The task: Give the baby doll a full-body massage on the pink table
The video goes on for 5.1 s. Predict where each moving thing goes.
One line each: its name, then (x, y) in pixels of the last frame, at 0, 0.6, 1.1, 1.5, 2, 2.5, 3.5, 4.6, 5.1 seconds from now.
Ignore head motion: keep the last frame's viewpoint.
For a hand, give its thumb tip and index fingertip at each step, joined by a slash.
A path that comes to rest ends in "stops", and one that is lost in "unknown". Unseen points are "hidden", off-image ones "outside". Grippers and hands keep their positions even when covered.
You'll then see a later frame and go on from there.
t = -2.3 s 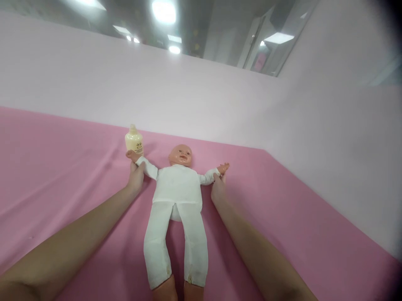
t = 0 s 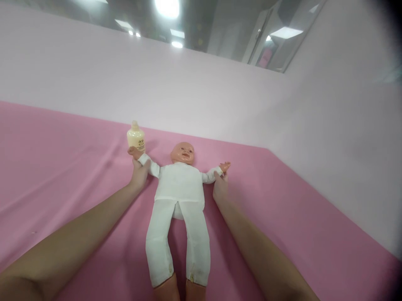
left hand: (149, 159)/(141, 152) (162, 172)/(173, 165) (148, 161)/(140, 150) (153, 160)/(139, 149) (165, 169)/(168, 156) unknown
right hand: (216, 170)/(225, 162) (201, 179)/(194, 167) (213, 171)/(223, 159) (217, 169)/(227, 160) (198, 175)/(199, 163) (222, 168)/(225, 161) (216, 170)/(225, 158) (217, 170)/(226, 159) (205, 176)/(202, 162)

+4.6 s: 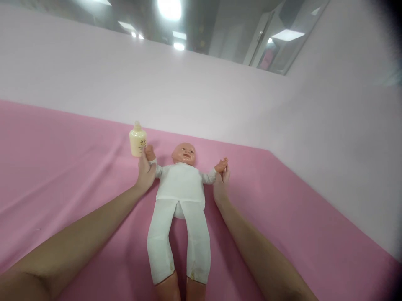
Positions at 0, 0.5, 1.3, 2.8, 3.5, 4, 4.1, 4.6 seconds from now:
left hand: (155, 162)/(146, 145) (161, 168)/(168, 155) (151, 157)/(140, 145) (157, 160)/(152, 146) (158, 160)/(156, 148) unknown
right hand: (218, 171)/(226, 160) (206, 177)/(203, 163) (217, 171)/(225, 160) (211, 173)/(218, 159) (208, 177)/(210, 160) (215, 172)/(224, 160) (214, 172)/(220, 159) (204, 176)/(200, 164)

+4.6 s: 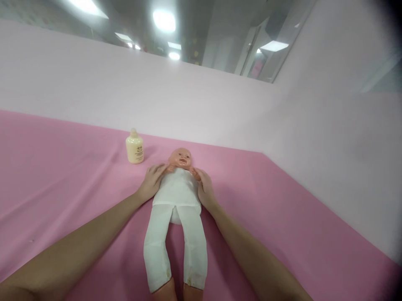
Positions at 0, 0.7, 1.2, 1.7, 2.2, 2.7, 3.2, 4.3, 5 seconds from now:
left hand: (161, 174)/(168, 164) (154, 168)/(146, 153) (158, 172)/(158, 157) (140, 164)/(132, 157) (167, 178)/(175, 170) (145, 164)/(137, 154) (155, 169)/(155, 157) (154, 166)/(151, 153) (156, 170)/(153, 155)
right hand: (200, 180)/(195, 168) (210, 176)/(217, 163) (201, 179)/(201, 165) (216, 177)/(227, 169) (194, 183)/(188, 174) (210, 179)/(224, 167) unknown

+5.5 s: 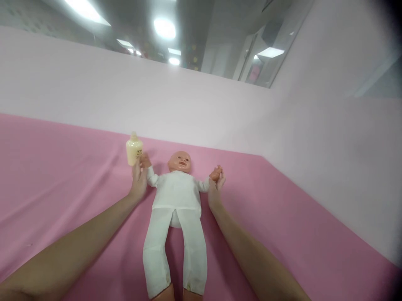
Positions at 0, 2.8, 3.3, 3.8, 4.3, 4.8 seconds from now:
right hand: (211, 178)/(221, 168) (185, 190)/(176, 183) (197, 183)/(206, 167) (198, 181)/(208, 171) (202, 180)/(204, 169) (199, 182)/(197, 177)

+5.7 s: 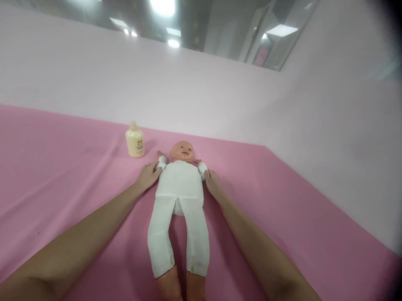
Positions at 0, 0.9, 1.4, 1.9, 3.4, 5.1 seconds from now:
right hand: (206, 169)/(201, 173) (204, 173)/(203, 168) (203, 177)/(201, 171) (205, 169)/(205, 161) unknown

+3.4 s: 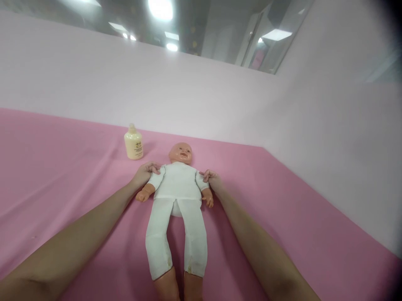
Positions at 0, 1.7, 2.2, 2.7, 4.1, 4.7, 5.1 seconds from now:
left hand: (161, 173)/(159, 167) (160, 169)/(158, 160) (160, 169)/(156, 155) (157, 173)/(157, 170) (159, 168)/(161, 159) (159, 170)/(152, 152) (155, 174)/(159, 168)

